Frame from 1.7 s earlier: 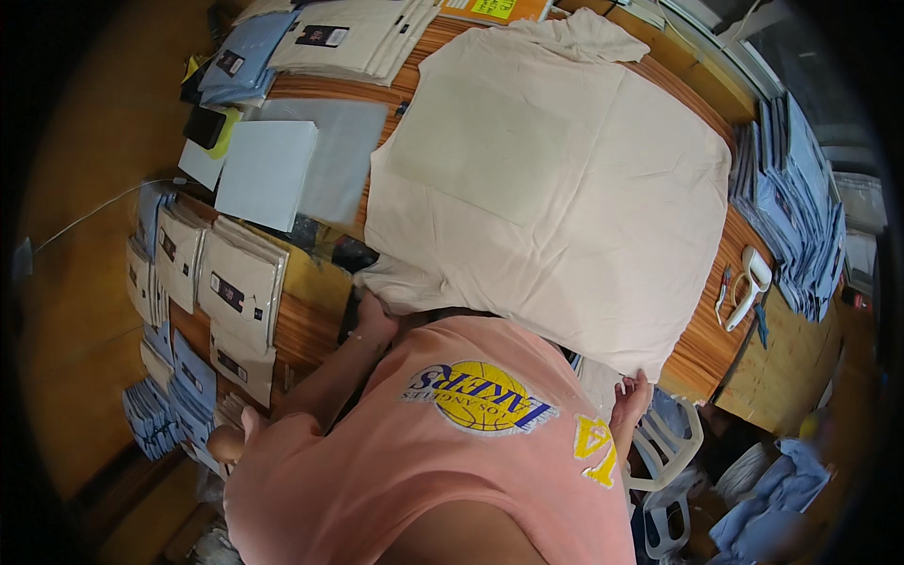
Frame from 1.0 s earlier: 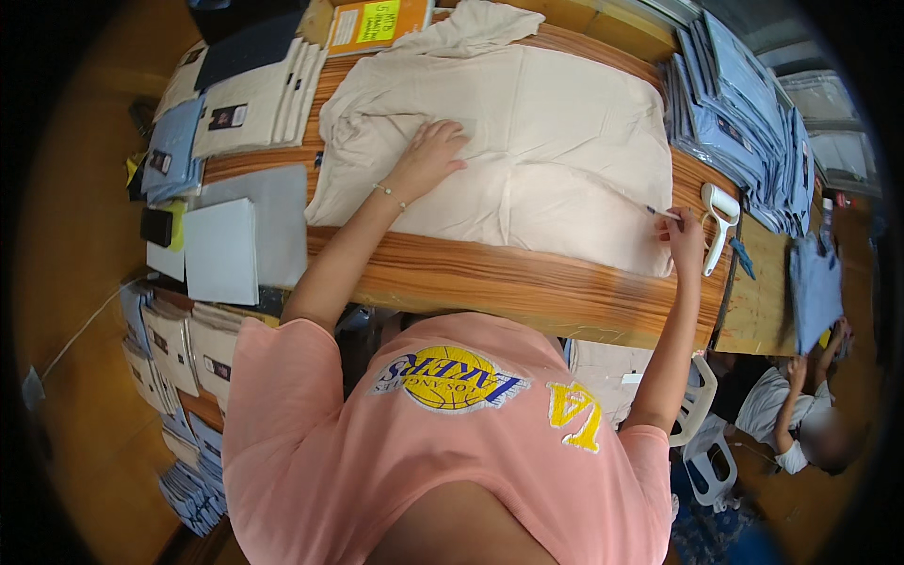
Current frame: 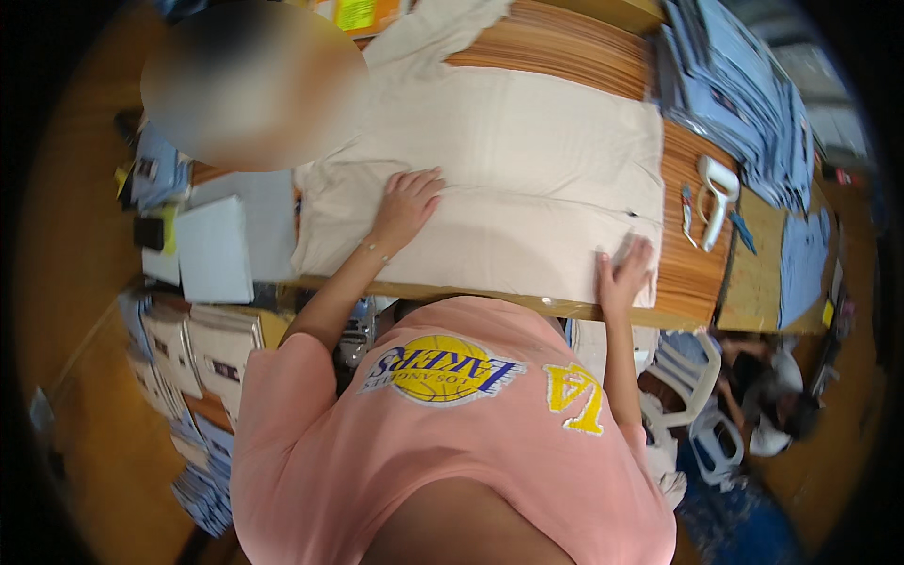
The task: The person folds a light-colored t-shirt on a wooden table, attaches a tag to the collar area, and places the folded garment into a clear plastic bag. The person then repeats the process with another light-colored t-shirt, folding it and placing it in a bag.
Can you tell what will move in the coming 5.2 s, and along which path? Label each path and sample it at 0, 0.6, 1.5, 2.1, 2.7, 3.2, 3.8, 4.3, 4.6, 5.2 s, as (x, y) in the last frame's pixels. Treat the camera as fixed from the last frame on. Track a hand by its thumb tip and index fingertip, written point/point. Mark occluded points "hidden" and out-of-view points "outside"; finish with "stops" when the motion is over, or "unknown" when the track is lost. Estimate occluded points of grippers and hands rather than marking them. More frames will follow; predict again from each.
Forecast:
cream long-sleeved shirt: (483, 184) (462, 181) (449, 175) (453, 160) (472, 181) (485, 189) (491, 181) (486, 204) (486, 222) (490, 232)
left hand: (439, 200)/(444, 183) (343, 209)/(332, 206) (347, 184)/(340, 173) (347, 198)/(387, 190) (335, 199)/(377, 193) (320, 224)/(348, 215) (382, 61)/(362, 48) (334, 117)/(336, 109) (346, 226)/(347, 220) (341, 235)/(321, 217)
right hand: (610, 254)/(640, 237) (341, 159)/(337, 138) (415, 99)/(413, 94) (434, 47)/(449, 43) (588, 237)/(582, 234) (567, 263)/(570, 258) (638, 123)/(628, 103) (692, 231)/(699, 226) (657, 291)/(660, 285) (657, 269)/(660, 271)

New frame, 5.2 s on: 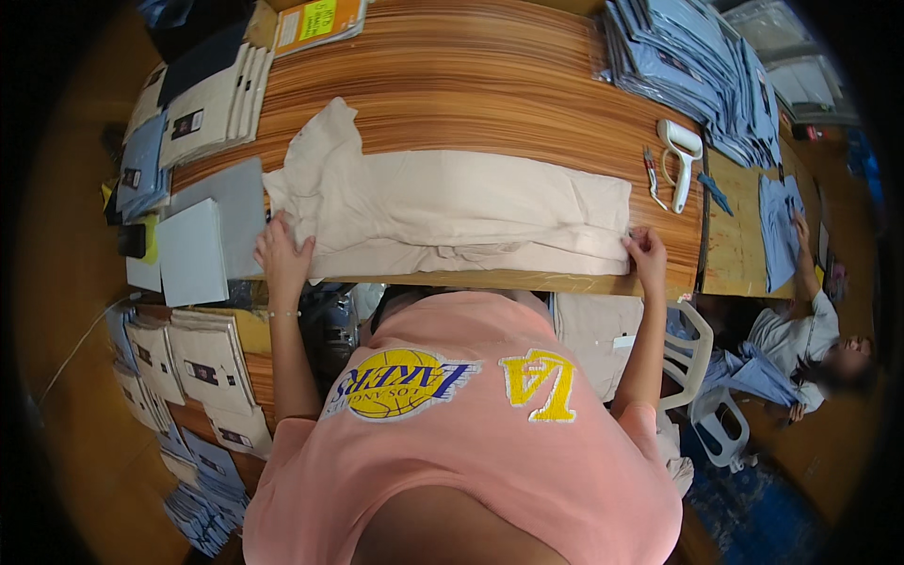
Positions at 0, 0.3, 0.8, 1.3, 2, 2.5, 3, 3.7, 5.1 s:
cream long-sleeved shirt: (449, 212) (455, 211) (453, 213) (421, 210) (375, 226) (420, 216) (422, 213) (451, 213) (424, 214)
left hand: (306, 229)/(286, 214) (427, 242)/(420, 214) (415, 244)/(414, 236) (419, 248)/(419, 231) (372, 180)/(373, 203) (344, 216)/(337, 204) (319, 196)/(317, 185) (527, 243)/(524, 194) (525, 197)/(539, 181)
right hand: (629, 235)/(632, 237) (616, 183)/(622, 181) (600, 227)/(602, 217) (433, 163)/(428, 151) (330, 340)/(306, 311) (539, 236)/(542, 222) (564, 217)/(568, 212) (600, 229)/(611, 215) (550, 235)/(551, 233)

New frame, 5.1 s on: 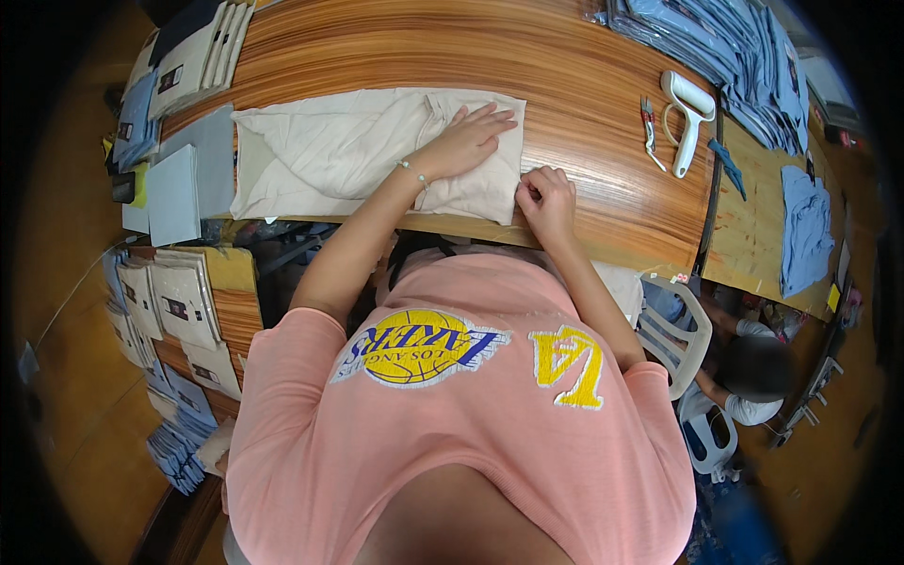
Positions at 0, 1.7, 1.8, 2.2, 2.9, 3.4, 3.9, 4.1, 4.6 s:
left hand: (494, 139)/(514, 124) (403, 221)/(431, 207) (385, 209)/(416, 197) (306, 163)/(302, 151) (305, 158)/(304, 148) (301, 155)/(307, 153) (289, 153)/(298, 155) (287, 153)/(294, 154) (300, 143)/(289, 148)
right hand: (521, 184)/(523, 183) (499, 151)/(466, 152) (479, 143)/(444, 142) (390, 88)/(395, 83) (367, 66)/(368, 70) (379, 70)/(369, 66) (374, 68)/(364, 54) stops

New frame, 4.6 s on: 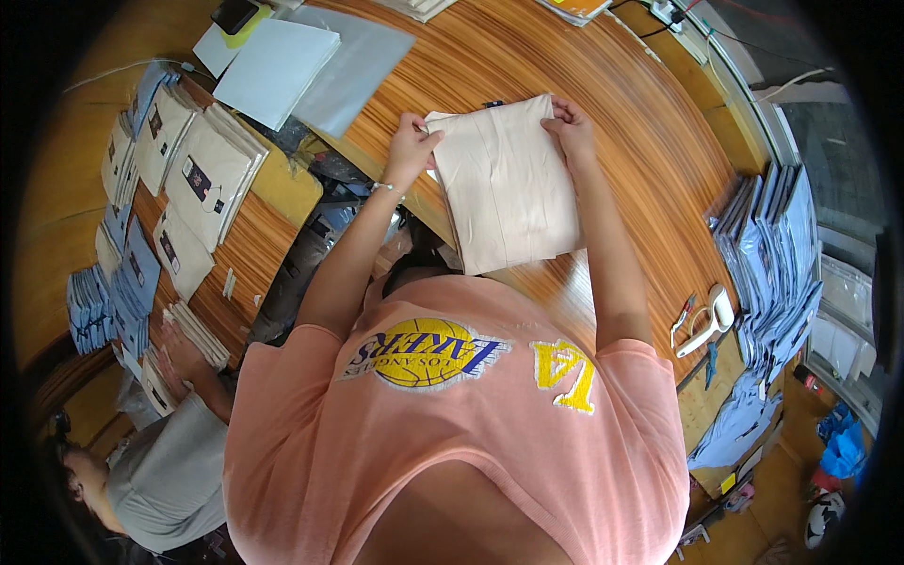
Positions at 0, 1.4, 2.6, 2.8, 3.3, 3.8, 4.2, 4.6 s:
cream long-sleeved shirt: (506, 184) (524, 218) (524, 221) (531, 222) (543, 223) stops
small thread snips: (682, 314) (682, 314) (682, 314) (682, 314) (677, 299) (569, 211) (566, 204) (648, 283)
left hand: (440, 133)/(423, 126) (439, 208)/(439, 200) (482, 194)/(490, 179) (554, 183)/(557, 175) (539, 179)/(536, 174) (546, 190)/(544, 183) (547, 191)/(544, 185) (415, 191)/(412, 166)
right hand: (537, 120)/(543, 100) (518, 304)/(520, 302) (510, 302)/(517, 301) (564, 304)/(566, 302) (672, 285)/(678, 291) (561, 212)/(573, 217) (563, 201)/(571, 211) (639, 278)/(642, 282)

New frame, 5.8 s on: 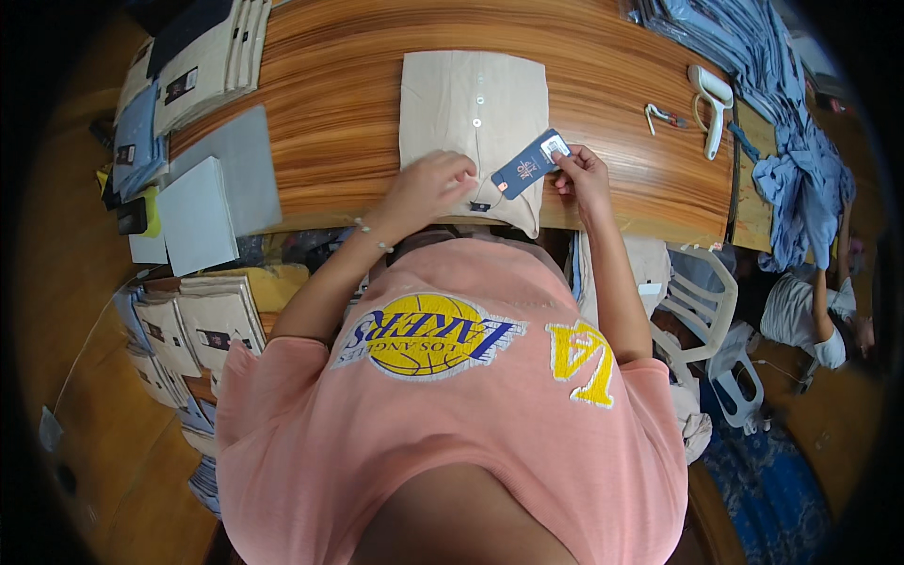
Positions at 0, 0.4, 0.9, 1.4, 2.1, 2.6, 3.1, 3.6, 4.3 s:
navy hang tag: (530, 165) (492, 125) (491, 134) stops
clear plastic bag: hidden hidden (254, 165) (264, 157) (485, 34) (468, 16) (459, 5) (469, 5) (473, 11)
left hand: (465, 189)/(462, 174) (416, 170)/(408, 156) (256, 196)/(251, 202) (210, 187)/(224, 191) (413, 51)/(440, 56) (405, 44)/(412, 45) (422, 56)/(418, 49) (422, 73)/(423, 58) (418, 76)/(426, 59)
right hand: (559, 153)/(564, 148) (529, 93)/(535, 67) (303, 176)/(293, 170) (246, 149)/(240, 97) (531, 45)/(527, 43) (531, 58)/(530, 45) (524, 58)/(526, 58) (530, 63)/(533, 66) (537, 73)/(537, 68)

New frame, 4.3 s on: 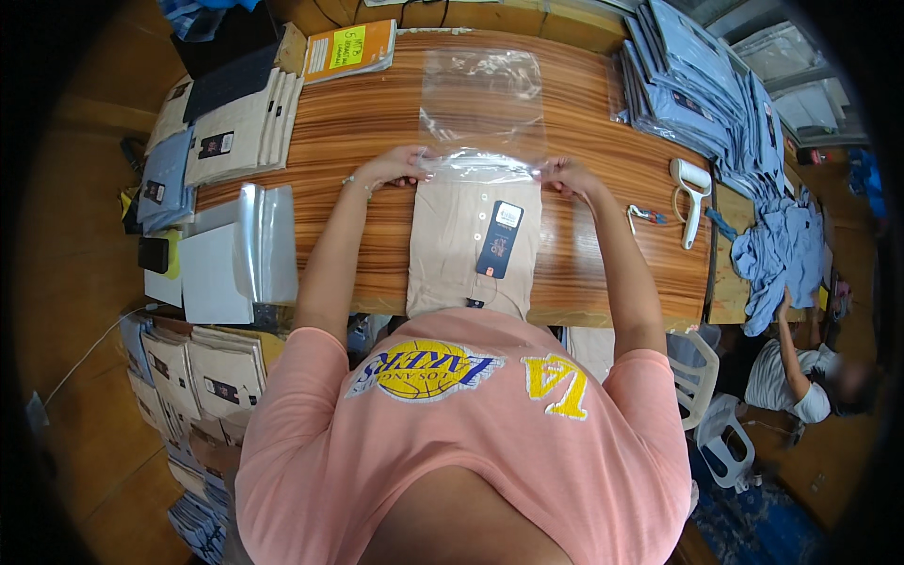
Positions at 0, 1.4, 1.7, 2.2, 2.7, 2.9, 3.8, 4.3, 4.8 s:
cream long-sleeved shirt: (475, 243) (470, 236) (465, 238) (468, 240) (454, 171) stops
navy hang tag: (499, 239) (499, 239) (499, 239) (499, 239) (499, 239) (499, 239) (477, 164) (479, 176) (484, 185)
clear plastic bag: (482, 116) (470, 227) (465, 236) (468, 240) (454, 179) stops
left hand: (429, 177)/(437, 160) (408, 309)/(413, 298) (411, 307)/(404, 311) (412, 307)/(413, 310) (461, 267)/(462, 253) (467, 311)/(470, 305) (497, 232)/(489, 193) (488, 267)/(485, 229) (487, 255)/(484, 220)
right hand: (533, 178)/(534, 173) (519, 309)/(520, 307) (517, 309)/(521, 313) (515, 314)/(516, 316) (501, 239)/(509, 221) (490, 252)/(501, 220) (494, 272)/(492, 267) (496, 270)/(491, 263) (498, 268)/(496, 259)

